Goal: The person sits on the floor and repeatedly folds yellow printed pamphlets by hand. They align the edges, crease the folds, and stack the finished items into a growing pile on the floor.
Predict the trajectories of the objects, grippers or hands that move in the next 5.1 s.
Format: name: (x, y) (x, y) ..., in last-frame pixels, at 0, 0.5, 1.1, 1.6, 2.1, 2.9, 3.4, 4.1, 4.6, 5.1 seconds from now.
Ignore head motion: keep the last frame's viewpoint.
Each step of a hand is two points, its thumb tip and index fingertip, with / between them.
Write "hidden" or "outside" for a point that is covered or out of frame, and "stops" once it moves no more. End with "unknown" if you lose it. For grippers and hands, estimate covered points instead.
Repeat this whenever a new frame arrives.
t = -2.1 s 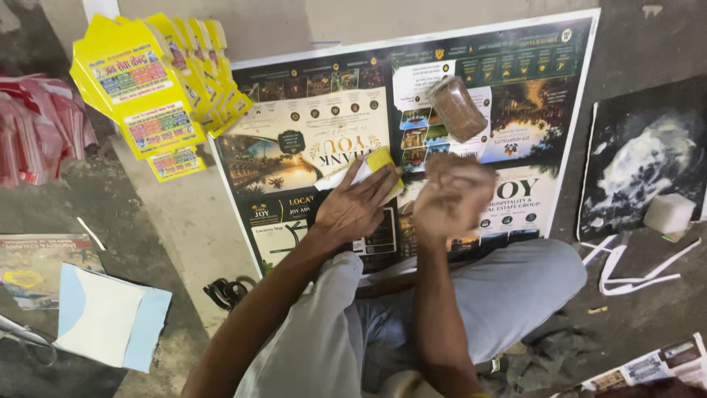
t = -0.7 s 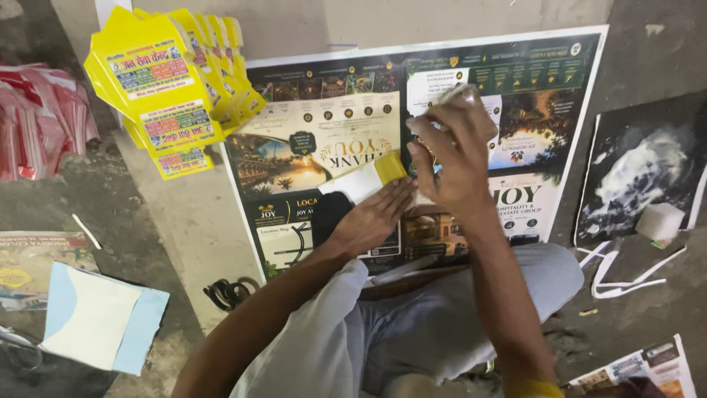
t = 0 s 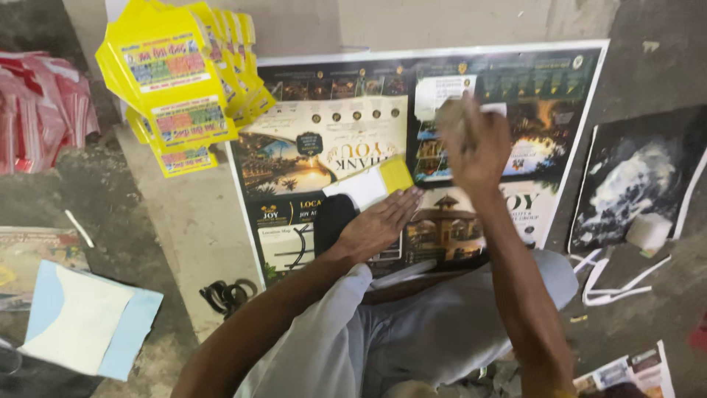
brown rectangular pressing block: (464, 124) (456, 138) (421, 187) (404, 191) (397, 149) (418, 179) (399, 184) (390, 169) (419, 70) (419, 70)
folded yellow and white pamphlet: (371, 184) (380, 189) (381, 186) (379, 184) (360, 187) (380, 187) (373, 193) (357, 192) (362, 183) (375, 182)
left hand: (395, 222)/(416, 197) (403, 217)/(407, 167) (382, 218)/(400, 161) (377, 218)/(398, 166) (390, 225)/(410, 201) (377, 217)/(397, 159) (378, 219)/(398, 157) (391, 224)/(405, 205) (391, 219)/(407, 198) (342, 193)/(354, 185)
right hand: (435, 131)/(455, 102) (431, 139)/(451, 117) (401, 190)/(436, 167) (392, 197)/(421, 168) (386, 153)/(376, 137) (398, 183)/(430, 158) (384, 197)/(412, 165) (383, 175)/(373, 162) (409, 125)/(409, 124) (388, 185)/(409, 165)

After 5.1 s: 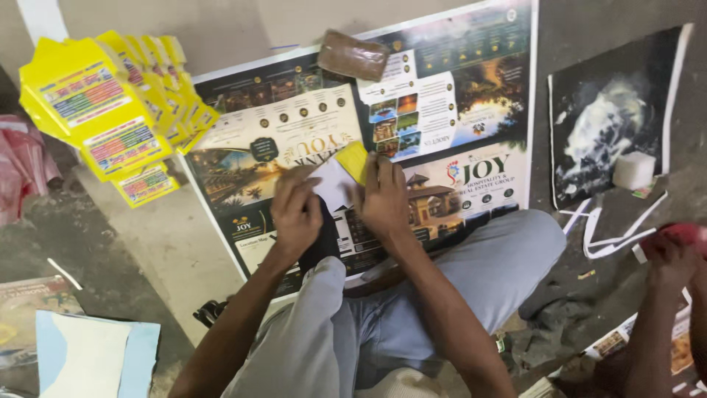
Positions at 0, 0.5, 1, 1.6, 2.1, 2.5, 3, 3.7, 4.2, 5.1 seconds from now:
folded yellow and white pamphlet: (339, 176) (462, 22) (468, 14) stops
yellow printed pamphlet with white back: (94, 111) (94, 111) (87, 104) (360, 162) (340, 165) (341, 172) (330, 171) (351, 168) (355, 170) (333, 176)
left hand: (312, 193)/(321, 183) (254, 205)/(255, 192) (159, 139)/(135, 123) (320, 185)/(313, 171) (319, 180)/(327, 150) (330, 166)/(333, 162) (301, 184)/(300, 150) (326, 174)/(323, 161) (342, 183)/(333, 175) (331, 195)/(330, 195)
right hand: (354, 177)/(371, 152) (487, 20)/(501, 1) (351, 180)/(352, 169) (364, 175)/(380, 147) (348, 165)/(342, 146) (335, 166)/(338, 155) (350, 172)/(346, 167) (384, 164)/(384, 140) (382, 159)/(389, 159) (352, 201)/(356, 190)

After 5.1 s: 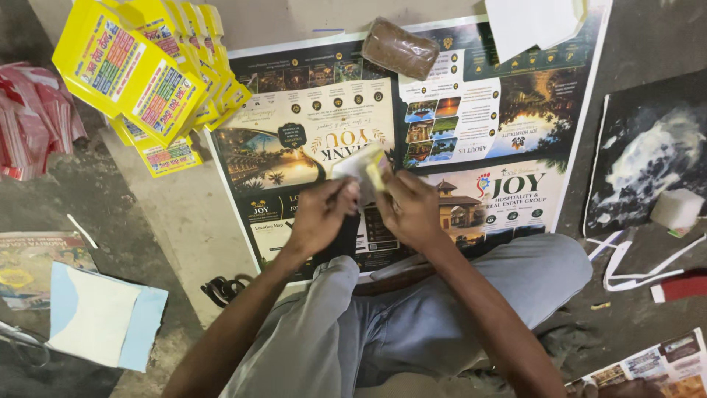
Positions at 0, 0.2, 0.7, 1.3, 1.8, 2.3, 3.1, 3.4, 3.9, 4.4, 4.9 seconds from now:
brown rectangular pressing block: (400, 49) (400, 49) (400, 49) (400, 49) (400, 49) (400, 49) (400, 49) (400, 49) (403, 70) (403, 192) (393, 171)
yellow printed pamphlet with white back: (361, 171) (348, 183) (343, 190) (342, 189) (360, 183) (365, 178) (366, 174) (362, 175) (368, 176) (364, 173) (362, 174)
left hand: (355, 189)/(353, 188) (346, 200)/(348, 200) (334, 193)/(334, 194) (319, 221)/(339, 207) (356, 219)/(369, 205) (360, 211)/(372, 193) (366, 211)/(375, 192) (364, 208)/(374, 191) (358, 211)/(371, 192) (359, 213)/(371, 194) (364, 213)/(373, 195)
right hand: (375, 197)/(380, 187) (347, 216)/(353, 204) (345, 205)/(341, 180) (349, 199)/(344, 179) (381, 198)/(376, 177) (389, 198)/(376, 178) (440, 175)/(418, 179) (425, 119)/(413, 128) (374, 81)/(385, 44) (391, 194)/(399, 171) (387, 174)/(394, 152)

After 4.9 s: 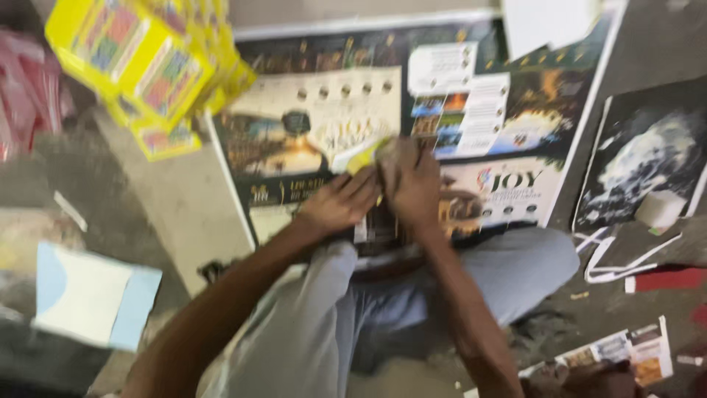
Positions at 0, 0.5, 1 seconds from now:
brown rectangular pressing block: (395, 161) (394, 150) (396, 111)
right hand: (388, 164)/(397, 142) (385, 153)/(398, 122) (380, 122)/(385, 96)

